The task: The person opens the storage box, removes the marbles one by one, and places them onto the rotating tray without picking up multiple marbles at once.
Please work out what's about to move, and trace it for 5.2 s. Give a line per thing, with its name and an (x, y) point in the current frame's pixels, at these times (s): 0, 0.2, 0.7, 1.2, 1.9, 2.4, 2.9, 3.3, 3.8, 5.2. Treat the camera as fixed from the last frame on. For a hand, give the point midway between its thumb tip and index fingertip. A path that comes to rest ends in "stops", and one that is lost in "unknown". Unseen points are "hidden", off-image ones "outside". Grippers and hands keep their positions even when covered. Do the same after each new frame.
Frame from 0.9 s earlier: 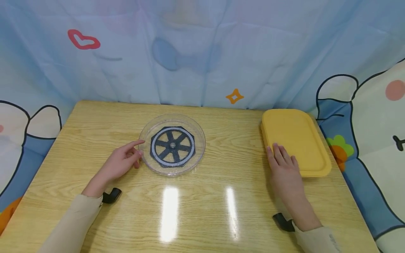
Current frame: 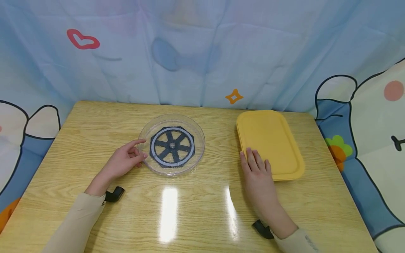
yellow storage box: (269, 148) (262, 148) (249, 150) stops
yellow box lid: (270, 144) (263, 144) (251, 147) (250, 146) (259, 136) (294, 129) (301, 140) (304, 143) (303, 151) (299, 156)
right hand: (257, 162) (250, 162) (236, 162) (235, 162) (259, 145) (333, 125) (346, 139) (347, 148) (341, 160) (322, 138)

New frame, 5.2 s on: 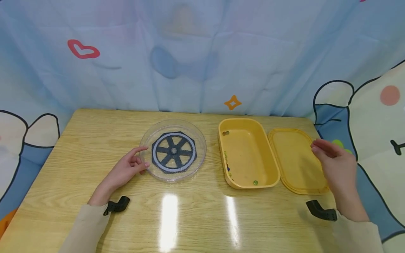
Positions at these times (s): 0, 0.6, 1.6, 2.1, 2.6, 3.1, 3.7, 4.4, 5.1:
right hand: (322, 143) (282, 123) (240, 127) (237, 133) (236, 133) (235, 134) (236, 134) (237, 135) (239, 129)

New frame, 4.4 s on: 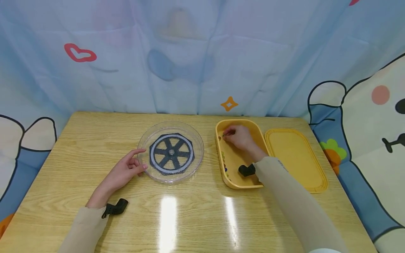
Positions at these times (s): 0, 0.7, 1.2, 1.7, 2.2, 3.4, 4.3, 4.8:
teal glass marble: (223, 136) (227, 131) (213, 136) (190, 148) (144, 146) stops
right hand: (234, 136) (236, 130) (224, 136) (201, 148) (199, 149) (237, 126) (230, 138) (229, 137)

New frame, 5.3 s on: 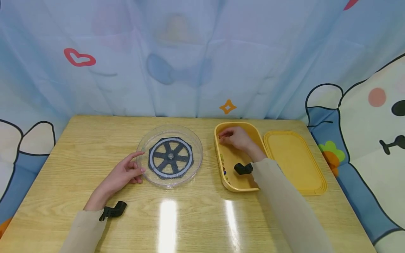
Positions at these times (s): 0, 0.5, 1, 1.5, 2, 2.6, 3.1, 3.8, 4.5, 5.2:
reddish glass marble: (220, 138) (222, 131) (207, 134) (185, 145) (176, 152) (143, 167) stops
right hand: (230, 137) (232, 131) (218, 135) (197, 145) (189, 151) (201, 141) (223, 132) (232, 150) (231, 154) (231, 153)

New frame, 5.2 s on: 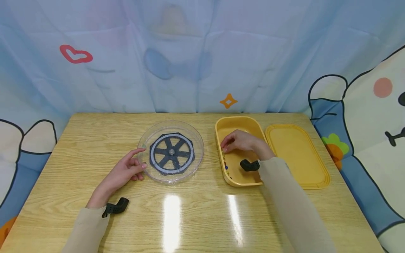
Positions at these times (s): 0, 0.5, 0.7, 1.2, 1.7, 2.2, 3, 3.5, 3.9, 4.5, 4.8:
yellow-green glass marble: (223, 150) (223, 141) (223, 136) (212, 134) (188, 143) (172, 151) (142, 162) stops
right hand: (233, 149) (234, 141) (234, 136) (223, 134) (199, 143) (185, 152) (196, 141) (223, 125) (235, 129) (234, 151) (233, 154)

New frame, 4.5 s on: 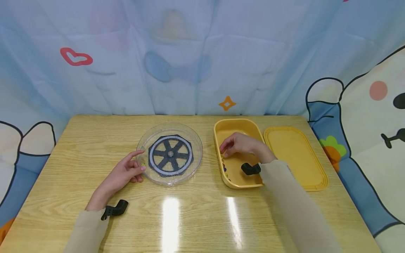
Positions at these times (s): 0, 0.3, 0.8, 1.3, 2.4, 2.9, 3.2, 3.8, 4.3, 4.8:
yellow-green glass marble: (223, 155) (223, 156) (223, 156) (223, 156) (216, 135) (191, 144) (181, 150) (177, 174) stops
right hand: (233, 153) (232, 155) (232, 156) (232, 156) (226, 136) (203, 145) (193, 151) (191, 152) (212, 142) (234, 148)

